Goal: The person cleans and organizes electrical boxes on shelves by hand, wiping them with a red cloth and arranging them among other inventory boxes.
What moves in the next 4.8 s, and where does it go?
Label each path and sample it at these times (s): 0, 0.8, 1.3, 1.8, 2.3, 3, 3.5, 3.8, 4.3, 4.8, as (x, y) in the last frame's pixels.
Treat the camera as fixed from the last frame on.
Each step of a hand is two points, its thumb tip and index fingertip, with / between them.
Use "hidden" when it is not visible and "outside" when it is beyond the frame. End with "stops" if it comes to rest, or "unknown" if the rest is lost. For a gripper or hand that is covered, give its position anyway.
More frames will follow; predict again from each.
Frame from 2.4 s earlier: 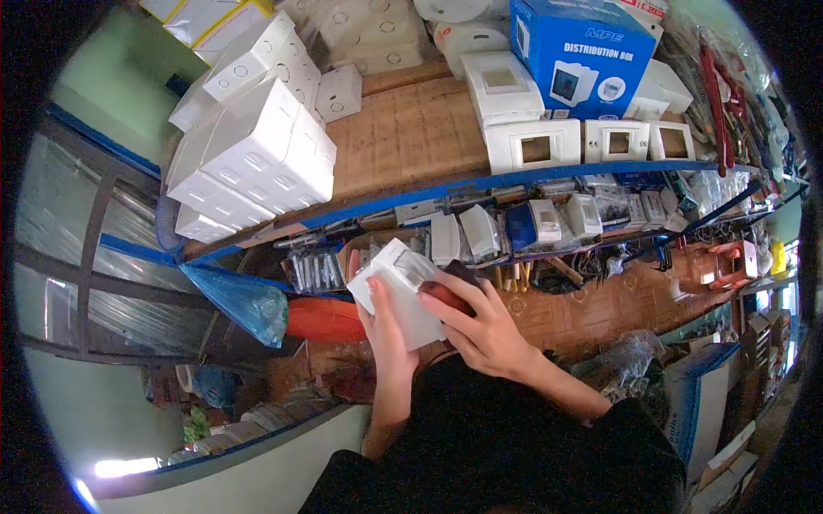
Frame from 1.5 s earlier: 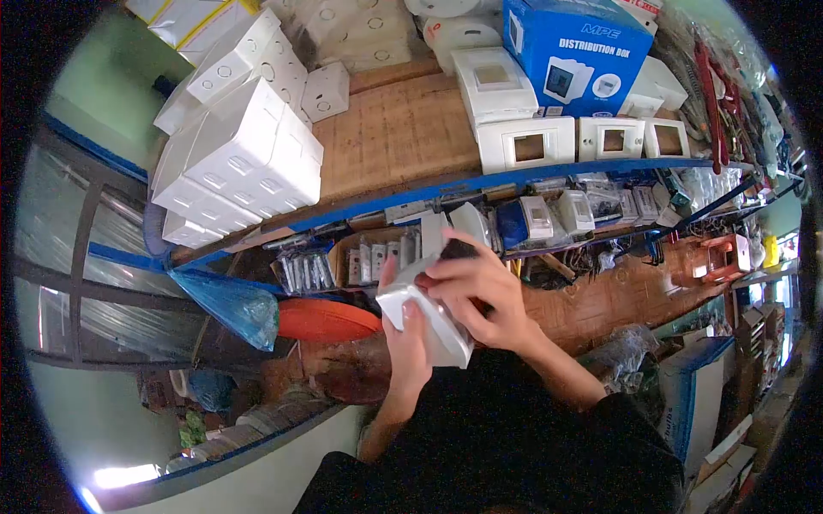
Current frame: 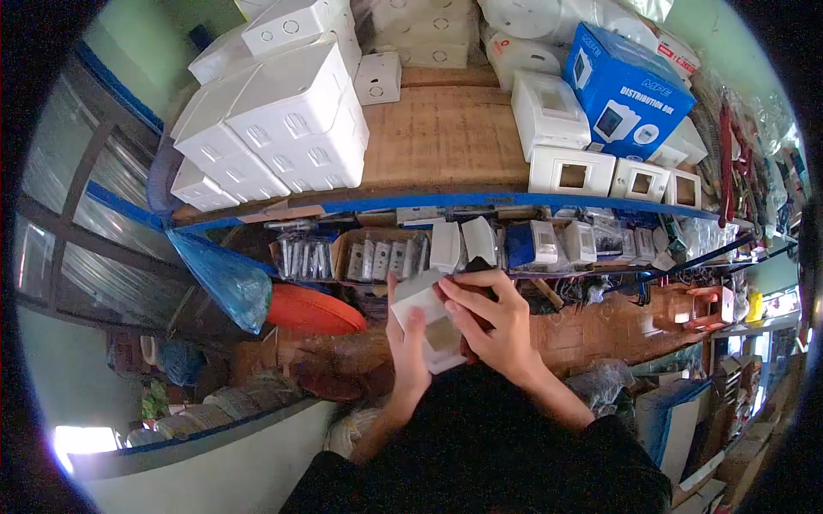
white electrical box with clear window: (428, 321) (432, 320) (433, 310) (465, 319) (447, 307) (464, 330) (437, 310) (425, 316) (412, 315) (400, 291)
red cloth: (473, 293) (483, 304) (481, 301) (493, 305) (488, 308) (486, 290) (476, 323) (464, 322) (451, 301) (453, 284)
left hand: (409, 308)/(398, 280) (443, 325)/(393, 276) (420, 301)/(406, 263) (470, 338)/(442, 263) (462, 307)/(423, 265) (457, 325)/(442, 277) (393, 304)/(415, 284) (427, 310)/(414, 275) (381, 305)/(406, 278) (371, 296)/(392, 272)
right hand: (453, 306)/(446, 282) (463, 320)/(457, 303) (469, 343)/(462, 293) (510, 269)/(468, 264) (471, 324)/(485, 268) (494, 287)/(488, 251) (458, 335)/(463, 278) (448, 330)/(451, 278) (444, 312)/(440, 273) (460, 297)/(477, 246)

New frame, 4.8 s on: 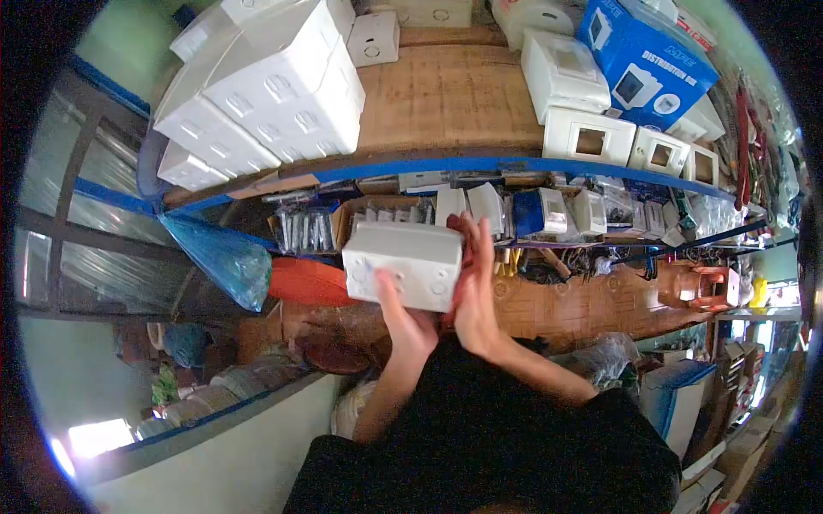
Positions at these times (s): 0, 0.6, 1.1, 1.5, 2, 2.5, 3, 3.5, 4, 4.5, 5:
white electrical box with clear window: (403, 265) (436, 243) (452, 306) (430, 271) (460, 298) (478, 310) (487, 231) (412, 232) (405, 224) (392, 222) (392, 222)
red cloth: (460, 257) (500, 253) (489, 257) (482, 291) (499, 281) (508, 282) (542, 321) (562, 339) (561, 351) (553, 338) (552, 335)
left hand: (371, 271)/(394, 243) (408, 262)/(388, 231) (435, 286)/(432, 269) (391, 261)/(423, 242) (484, 306)/(465, 260) (476, 344)/(449, 286) (476, 264)/(385, 167) (404, 222)/(393, 219) (397, 208)/(382, 212) (496, 248)/(502, 232) (610, 100)/(567, 36)
right hand: (469, 271)/(487, 215) (485, 260)/(502, 214) (476, 290)/(466, 229) (489, 304)/(475, 259) (495, 314)/(470, 275) (504, 240)/(494, 247) (551, 288)/(541, 290) (570, 310)/(568, 310) (573, 322)/(573, 327) (555, 317)/(561, 315) (555, 307)/(557, 307)

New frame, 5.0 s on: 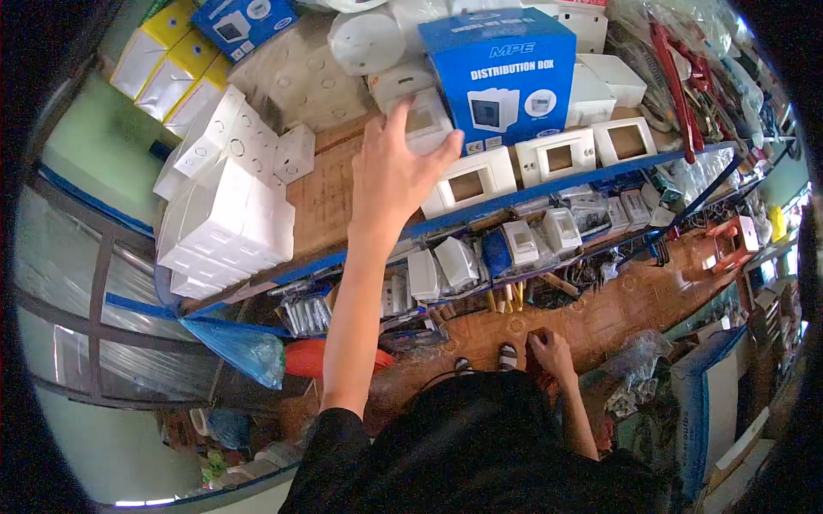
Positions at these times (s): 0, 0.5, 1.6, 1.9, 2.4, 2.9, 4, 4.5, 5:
red cloth: (539, 362) (541, 361) (412, 342) (424, 326) (468, 349) (424, 344) (452, 333) (447, 317) (444, 341)
white electrical box with clear window: (424, 122) (322, 136) (398, 336) (419, 359) (426, 355) (408, 340) (422, 346) (441, 366) (411, 332)
left hand: (458, 142)/(406, 100) (344, 163)/(292, 126) (394, 340)/(398, 321) (423, 363)/(403, 328) (431, 370)/(395, 316) (377, 333)/(378, 303) (410, 364)/(418, 339) (436, 386)/(427, 325) (383, 324)/(414, 311)
right hand: (533, 336)/(539, 334) (534, 334)/(539, 334) (402, 378)/(381, 334) (417, 323)/(404, 306) (427, 308)/(409, 311) (427, 350)/(409, 309) (444, 340)/(440, 303) (446, 305)/(439, 323) (439, 346)/(438, 317)

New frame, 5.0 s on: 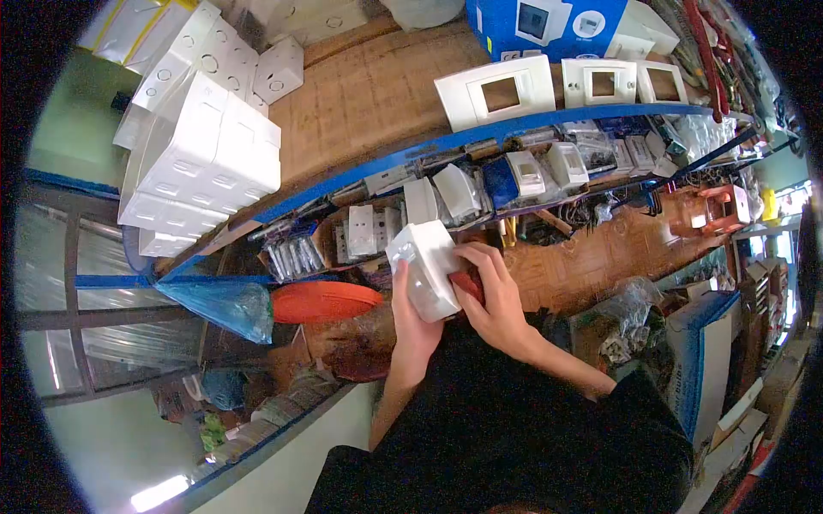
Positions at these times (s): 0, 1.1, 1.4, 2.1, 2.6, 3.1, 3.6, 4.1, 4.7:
red cloth: (468, 279) (472, 278) (446, 251) (505, 244) (549, 282) (546, 283) (491, 276) (710, 137) (651, 12)
white electrical box with clear window: (426, 270) (421, 261) (438, 293) (460, 278) (388, 214) stops
left hand: (394, 261)/(426, 244) (380, 266)/(415, 242) (438, 296)/(426, 270) (467, 282)/(443, 239) (397, 213)/(363, 207) (384, 232)/(367, 219) (485, 302)/(483, 283) (490, 299)/(486, 265) (407, 314)/(403, 300)
right hand: (462, 285)/(461, 251) (454, 332)/(440, 275) (424, 249)/(422, 197) (512, 192)/(481, 189) (570, 241)/(550, 239) (567, 250)/(552, 244) (502, 260)/(498, 238) (702, 134)/(727, 121) (667, 13)/outside

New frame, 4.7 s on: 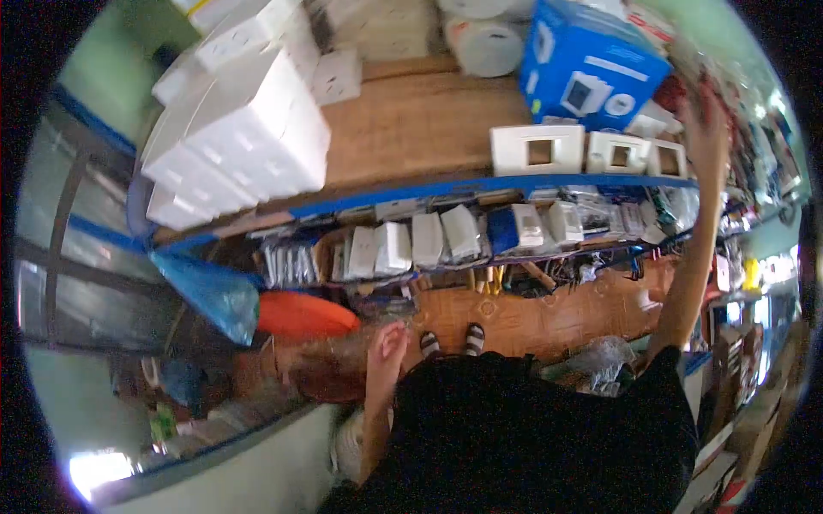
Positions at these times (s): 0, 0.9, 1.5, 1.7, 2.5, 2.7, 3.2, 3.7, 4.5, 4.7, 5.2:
white electrical box with clear window: (363, 252) (364, 245) (350, 275) (291, 291) (382, 60) (390, 49) (380, 59) (369, 62) stops
white electrical box with clear window: (393, 248) (393, 248) (393, 248) (390, 250) (375, 261) (428, 298) (489, 317) (512, 308) (422, 54) (425, 58) (423, 62)
left hand: (405, 338)/(402, 324) (373, 259)/(355, 246) (358, 332)/(357, 330) (320, 339)/(318, 365) (399, 122)/(432, 97) (398, 94)/(424, 69) (398, 96)/(410, 71) (400, 89)/(404, 52) (376, 358)/(378, 348) (352, 355)/(354, 346) (349, 344)/(353, 339)
right hand: (685, 100)/(701, 88) (494, 320)/(494, 302) (422, 300)/(423, 280) (384, 273)/(389, 241) (373, 289)/(383, 234) (440, 319)/(434, 267) (515, 310)/(489, 303) (557, 324)/(529, 271) (419, 75)/(420, 26) (417, 82)/(419, 32) (426, 87)/(406, 29)

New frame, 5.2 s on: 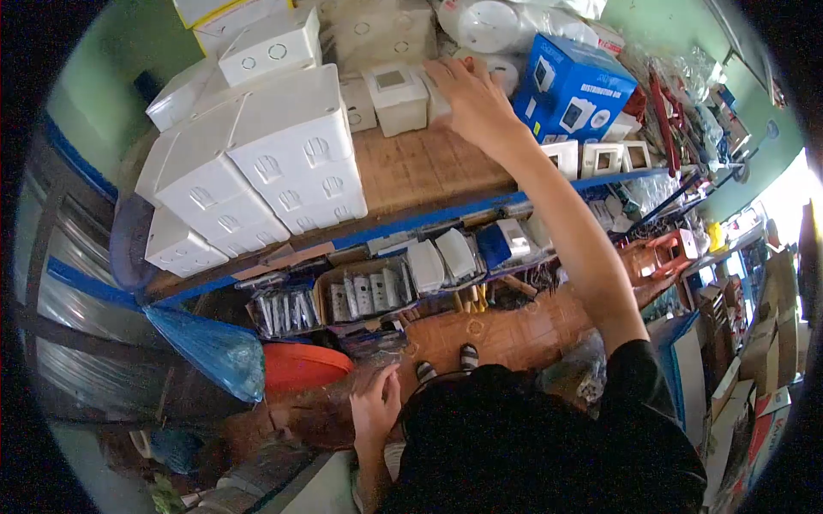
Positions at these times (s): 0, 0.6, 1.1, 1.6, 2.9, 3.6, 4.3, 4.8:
white electrical box with clear window: (426, 266) (426, 266) (425, 265) (426, 324) (443, 144) (440, 146) (457, 148) (496, 140)
white electrical box with clear window: (457, 254) (457, 254) (457, 254) (451, 256) (547, 81) (508, 81) (505, 107) (538, 112)
left hand: (393, 374)/(395, 368) (432, 352)/(426, 335) (443, 275)/(430, 252) (409, 336)/(412, 322) (465, 140)/(411, 124) (458, 140)/(407, 131) (484, 160)/(418, 115) (523, 177)/(463, 114)
right hand: (444, 116)/(430, 61) (472, 128)/(476, 83) (484, 284)/(487, 269) (451, 260)/(466, 243) (555, 84)/(566, 52) (504, 97)/(524, 79) (495, 118)/(517, 100) (630, 182)/(631, 149)

